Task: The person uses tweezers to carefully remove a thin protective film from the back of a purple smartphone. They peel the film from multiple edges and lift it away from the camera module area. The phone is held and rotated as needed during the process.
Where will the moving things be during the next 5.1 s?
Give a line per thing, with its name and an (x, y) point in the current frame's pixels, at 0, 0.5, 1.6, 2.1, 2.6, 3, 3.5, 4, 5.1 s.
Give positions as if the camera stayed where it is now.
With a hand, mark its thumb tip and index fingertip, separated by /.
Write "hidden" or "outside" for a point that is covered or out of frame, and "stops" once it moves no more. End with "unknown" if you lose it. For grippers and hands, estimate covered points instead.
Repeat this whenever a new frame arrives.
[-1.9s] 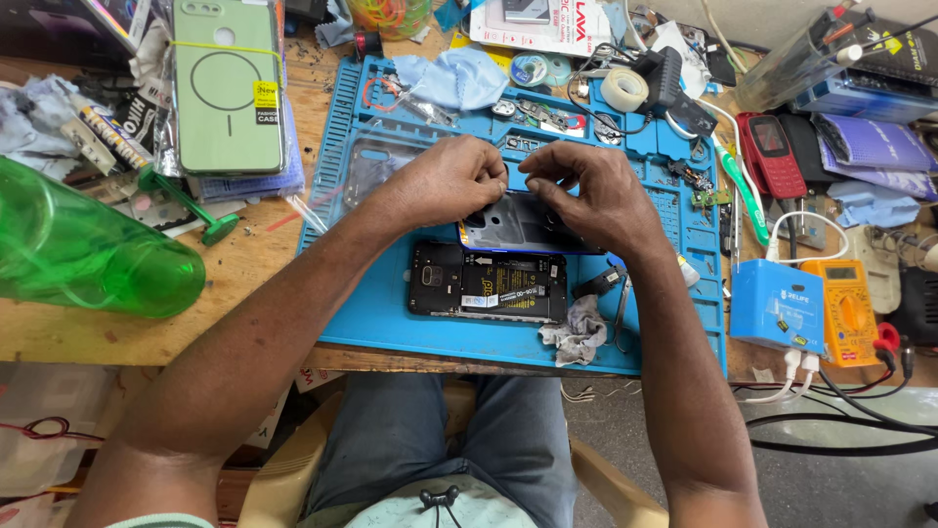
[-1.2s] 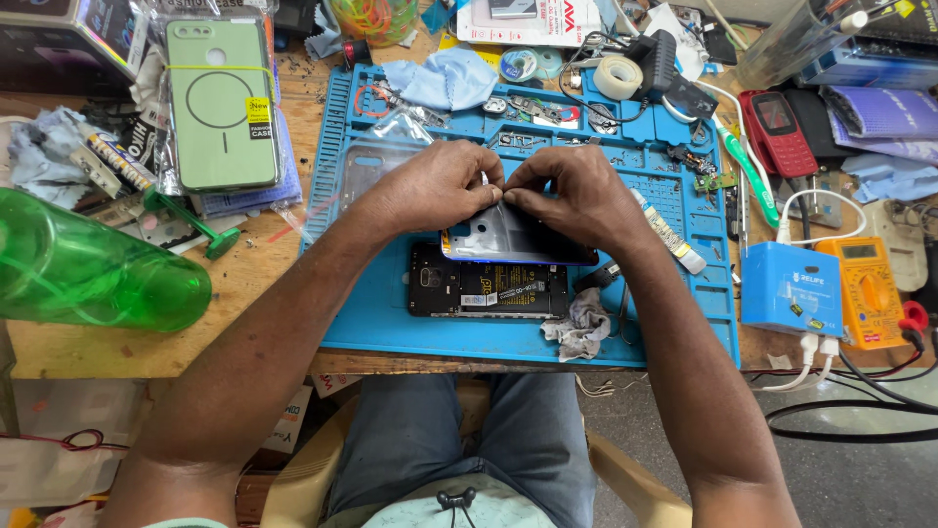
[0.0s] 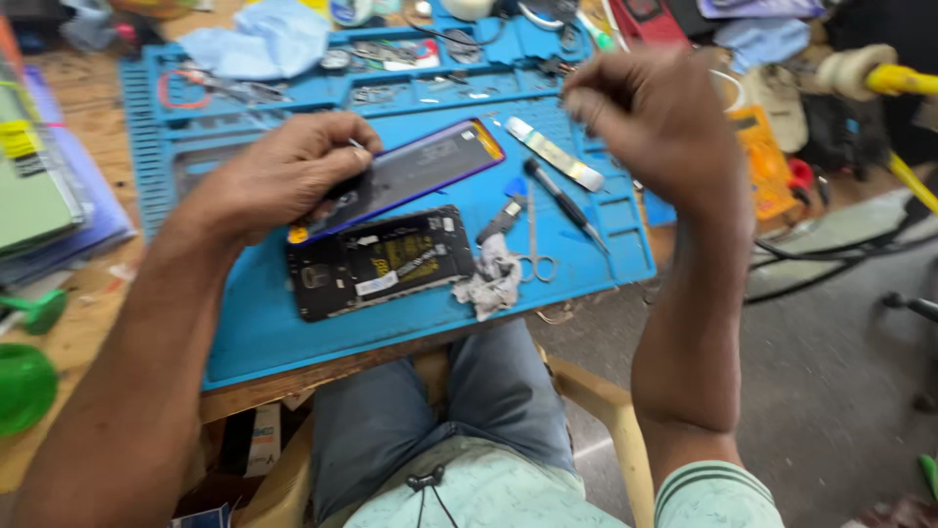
purple phone back cover: (399, 179) (425, 107) (432, 181) (331, 33) (322, 13) (374, 98) (455, 249) (443, 253) (442, 255)
metal tweezers: hidden hidden (698, 103) (563, 252) (471, 221) (558, 232) (672, 207) (529, 188) (524, 189)
opened black phone with exposed battery: (381, 263) (381, 263) (381, 263) (381, 263) (359, 171) (357, 150) stops
left hand: (367, 159)/(377, 169) (376, 99)/(387, 107) (388, 154)/(385, 163) (277, 21)/(290, 32) (259, 11)/(274, 23) (313, 76)/(327, 85) (418, 213)/(414, 219) stops
right hand: (576, 106)/(572, 101) (537, 245)/(523, 221) (696, 87)/(698, 114) (464, 288)/(464, 277) (403, 245)/(395, 242) (479, 236)/(472, 235) (566, 202)/(574, 187) (469, 222)/(454, 201) (459, 217)/(448, 206)

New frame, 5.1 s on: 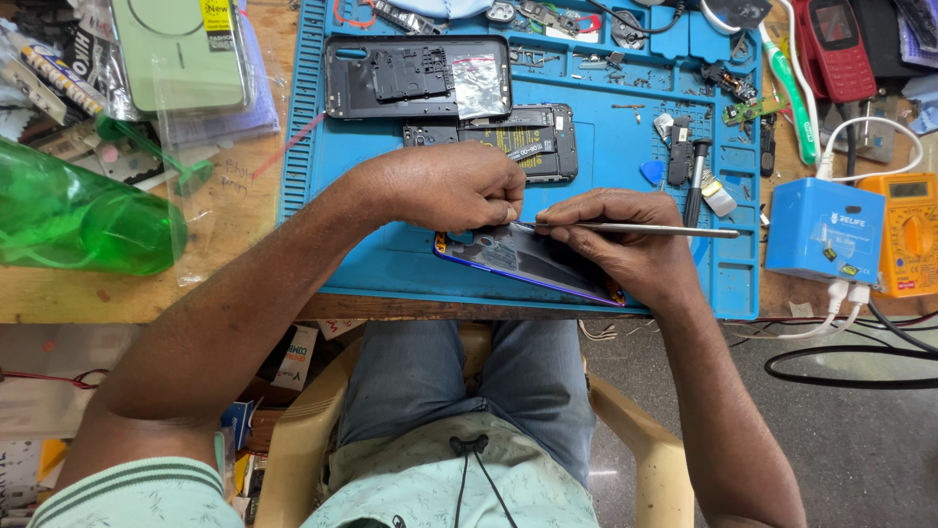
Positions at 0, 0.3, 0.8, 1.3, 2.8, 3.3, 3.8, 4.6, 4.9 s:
metal tweezers: (633, 229) (631, 240) (631, 251) (627, 249) (627, 249) (623, 249) (622, 253) stops
right hand: (558, 233)/(551, 220) (555, 241)/(548, 229) (556, 246)/(551, 235) (550, 247)/(546, 234) (551, 246)/(550, 237) stops

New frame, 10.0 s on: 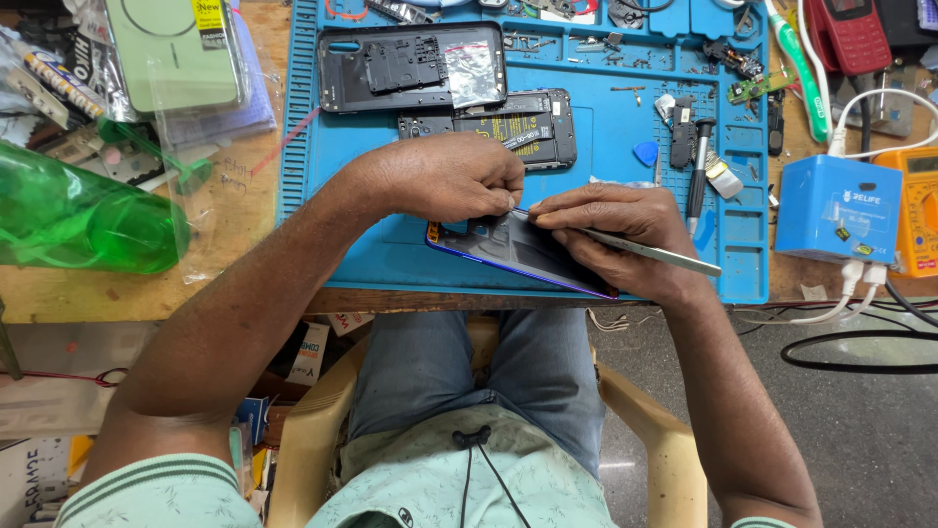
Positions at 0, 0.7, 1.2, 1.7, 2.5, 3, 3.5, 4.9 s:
metal tweezers: (624, 245) (637, 232) (645, 215) (619, 244) (605, 215) (598, 217) (597, 219) (589, 203)
left hand: (499, 209)/(496, 209) (486, 204)/(511, 203) (495, 202)/(493, 200) (498, 194)/(486, 201) (484, 214)/(475, 219) (485, 217)/(471, 223) (486, 217)/(468, 223) (472, 220)/(462, 227)
right hand: (562, 233)/(541, 219) (576, 220)/(565, 201) (569, 214)/(563, 194) (582, 220)/(576, 201) (528, 220)/(522, 207) (523, 223)/(520, 212) (523, 225)/(517, 212) (521, 215)/(516, 206)

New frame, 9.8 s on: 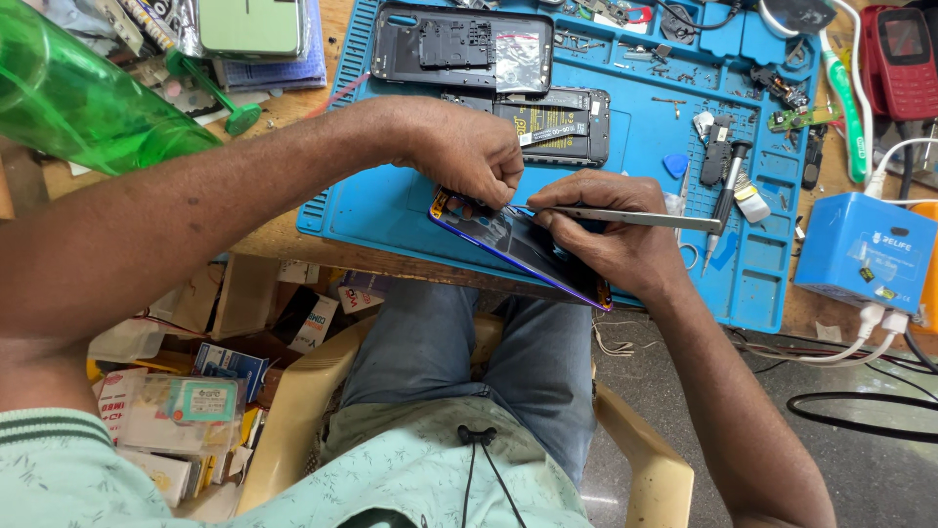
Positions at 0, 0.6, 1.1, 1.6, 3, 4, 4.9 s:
purple phone back cover: (519, 248) (513, 247) (541, 214) (516, 191) (485, 188) stops
metal tweezers: (620, 216) (617, 234) (649, 250) (649, 266) (703, 269) (626, 251) (612, 255)
left hand: (492, 205)/(480, 210) (494, 204)/(482, 212) (447, 55)/(504, 93) (501, 215)/(531, 209) (484, 281)/(490, 230) (480, 290)/(486, 238) (481, 289)/(490, 229)
right hand: (553, 220)/(535, 201) (555, 209)/(548, 188) (587, 228)/(599, 218) (596, 217)/(610, 214) (638, 215)/(666, 201) (549, 241)/(549, 228) (540, 240)/(538, 229)

